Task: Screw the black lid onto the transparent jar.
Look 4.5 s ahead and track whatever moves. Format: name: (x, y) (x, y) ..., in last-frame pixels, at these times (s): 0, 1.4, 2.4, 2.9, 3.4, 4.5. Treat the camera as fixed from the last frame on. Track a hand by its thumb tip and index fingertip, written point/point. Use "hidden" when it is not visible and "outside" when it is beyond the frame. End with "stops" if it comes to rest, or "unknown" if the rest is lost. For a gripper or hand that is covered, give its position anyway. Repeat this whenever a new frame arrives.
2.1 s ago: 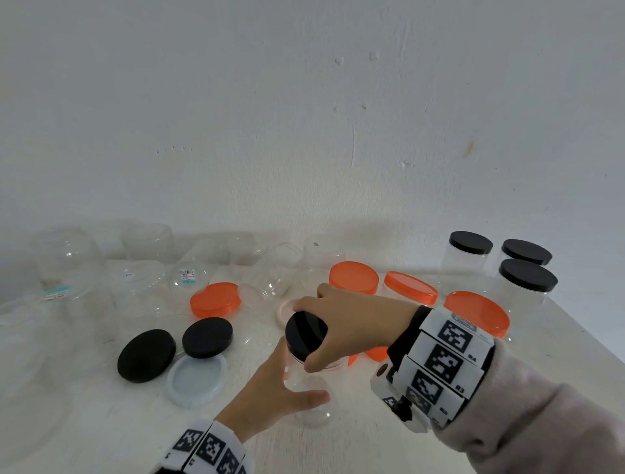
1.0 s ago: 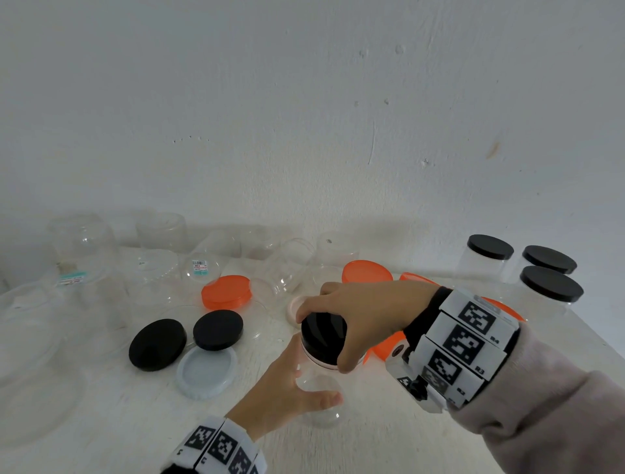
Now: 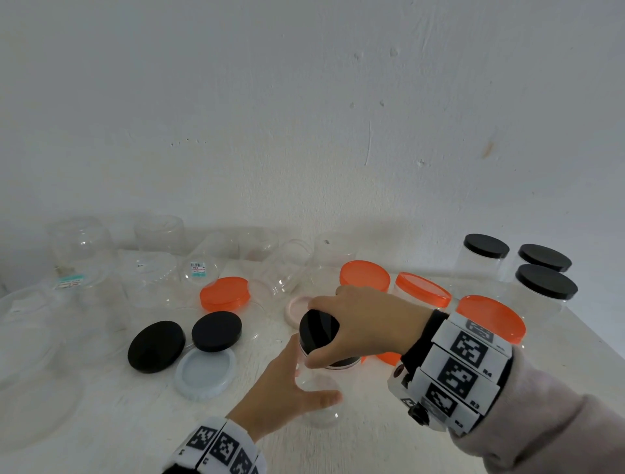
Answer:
right hand: (300, 357)/(308, 316) (297, 354)/(316, 312) (314, 368)/(304, 314) (323, 370)/(296, 311) (308, 363)/(299, 311) (315, 360)/(301, 309)

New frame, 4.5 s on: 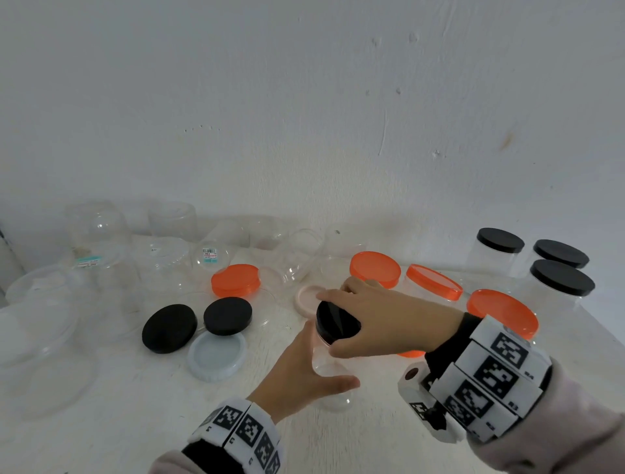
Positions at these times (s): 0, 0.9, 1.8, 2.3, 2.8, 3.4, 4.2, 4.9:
right hand: (326, 345)/(313, 296) (312, 345)/(331, 302) (330, 352)/(314, 300) (307, 335)/(332, 301) (316, 347)/(331, 307) (316, 347)/(332, 304) (316, 349)/(320, 302) (331, 358)/(310, 299)

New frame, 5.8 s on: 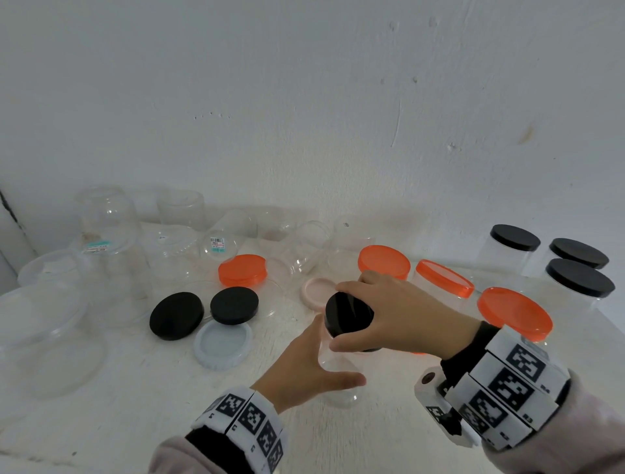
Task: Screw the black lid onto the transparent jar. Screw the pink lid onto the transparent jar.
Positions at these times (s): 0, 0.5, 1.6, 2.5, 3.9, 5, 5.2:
black lid: (352, 320) (356, 319) (366, 316) (597, 316) (609, 316) hidden hidden
plain transparent jar: (345, 367) (347, 369) (353, 366) (549, 359) (571, 362) hidden hidden
left hand: (373, 375)/(352, 303) (376, 377)/(353, 307) (260, 335)/(248, 296) (258, 323)/(242, 292) (251, 332)/(232, 298) (253, 334)/(239, 297) (253, 335)/(240, 298)
right hand: (324, 343)/(328, 290) (325, 335)/(334, 286) (324, 338)/(342, 282) (544, 327)/(568, 295) (572, 325)/(598, 309) (303, 273)/(268, 246) (298, 271)/(267, 247)

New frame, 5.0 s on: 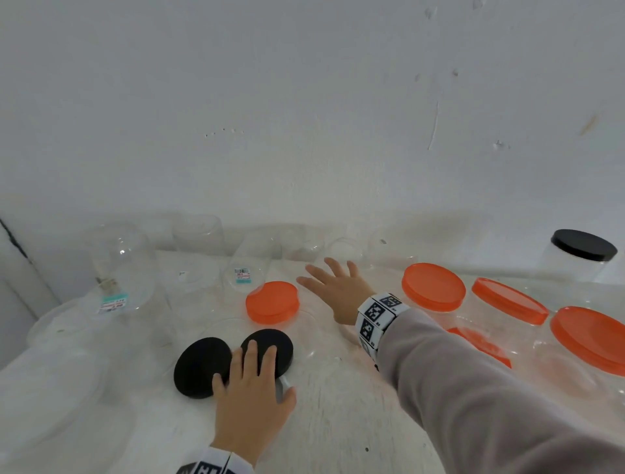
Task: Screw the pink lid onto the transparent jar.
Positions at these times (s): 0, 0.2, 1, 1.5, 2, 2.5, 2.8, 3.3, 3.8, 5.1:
pink lid: (365, 323) (365, 323) (365, 323) (365, 323) (368, 326) (340, 303) (332, 277) (334, 278) (376, 321) (407, 343)
transparent jar with colourful label: (340, 257) (340, 257) (375, 259) (467, 304) (490, 325) (468, 345) (431, 364) (368, 366) (378, 384) (401, 402)
left hand: (295, 383)/(273, 338) (294, 383)/(274, 338) (296, 389)/(275, 342) (360, 335)/(348, 302) (366, 340)/(360, 329) (356, 314)/(323, 282) (344, 276)/(308, 265) (345, 285)/(311, 268) (395, 336)/(353, 278) (417, 412)/(359, 294)
right hand: (341, 302)/(299, 274) (335, 300)/(298, 275) (372, 272)/(396, 224) (542, 309)/(496, 294) (587, 318)/(506, 310) (519, 347)/(454, 349) (462, 377)/(411, 376) (374, 439)/(376, 363) (388, 448)/(387, 344) (421, 399)/(392, 286)

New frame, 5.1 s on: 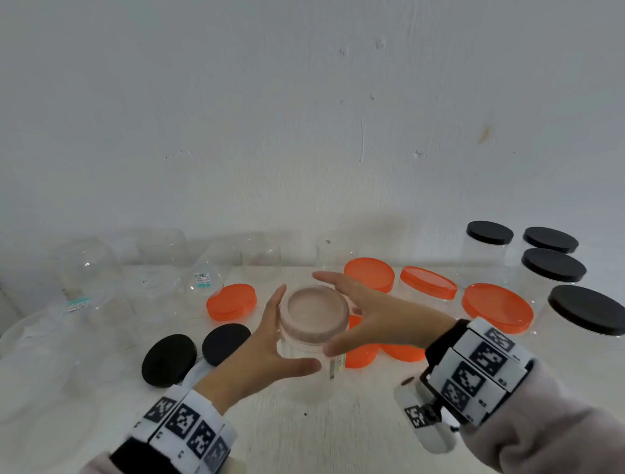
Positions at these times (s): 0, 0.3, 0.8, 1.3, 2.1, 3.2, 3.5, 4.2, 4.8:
pink lid: (314, 312) (311, 314) (310, 316) (311, 316) (310, 321) (311, 314) (309, 313) (297, 281) (271, 238)
transparent jar with colourful label: (312, 360) (313, 361) (314, 362) (315, 361) (315, 365) (316, 360) (316, 359) (304, 327) (281, 273)
left hand: (325, 366)/(287, 281) (330, 364)/(301, 296) (331, 368)/(304, 300) (333, 368)/(309, 297) (331, 370)/(306, 304) (85, 357)/(56, 325) (81, 363)/(32, 335) (115, 310)/(71, 292) (115, 310)/(59, 293)
right hand: (320, 351)/(309, 271) (322, 344)/(279, 290) (294, 357)/(284, 291) (301, 354)/(285, 291) (297, 351)/(279, 291) (302, 349)/(287, 284) (303, 347)/(283, 284) (282, 312)/(276, 254) (258, 258)/(267, 227)

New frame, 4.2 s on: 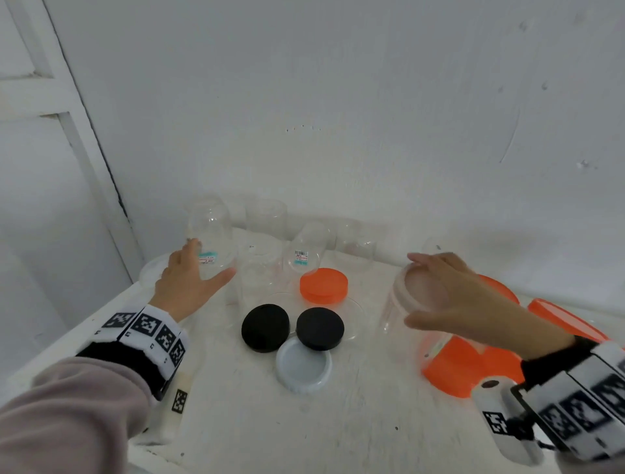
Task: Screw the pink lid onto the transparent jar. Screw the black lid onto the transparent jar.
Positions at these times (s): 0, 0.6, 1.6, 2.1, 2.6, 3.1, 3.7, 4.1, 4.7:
pink lid: (424, 288) (383, 231) (398, 220) (402, 220) stops
transparent jar with colourful label: (411, 337) (380, 270) (394, 251) stops
transparent jar with teal sticker: (216, 286) (216, 286) (216, 282) (220, 282) (228, 272) (278, 272) (350, 277) (371, 319) (393, 358)
black lid: (320, 328) (320, 328) (320, 328) (320, 328) (317, 326) (371, 323) (474, 336) (516, 332) (453, 333)
left hand: (233, 270)/(199, 244) (234, 270)/(191, 243) (230, 264)/(186, 238) (226, 259)/(181, 238) (228, 260)/(190, 236) (277, 273)/(254, 228) (359, 302)/(337, 300) (402, 387)/(365, 332) (405, 421)/(381, 342)
right hand: (403, 319)/(401, 253) (367, 249)/(379, 219) (392, 229)/(393, 232) (376, 234)/(378, 215) (303, 348)/(313, 310) (363, 349)/(362, 297) (457, 353)/(460, 300) (493, 348)/(497, 298) (446, 362)/(421, 284)

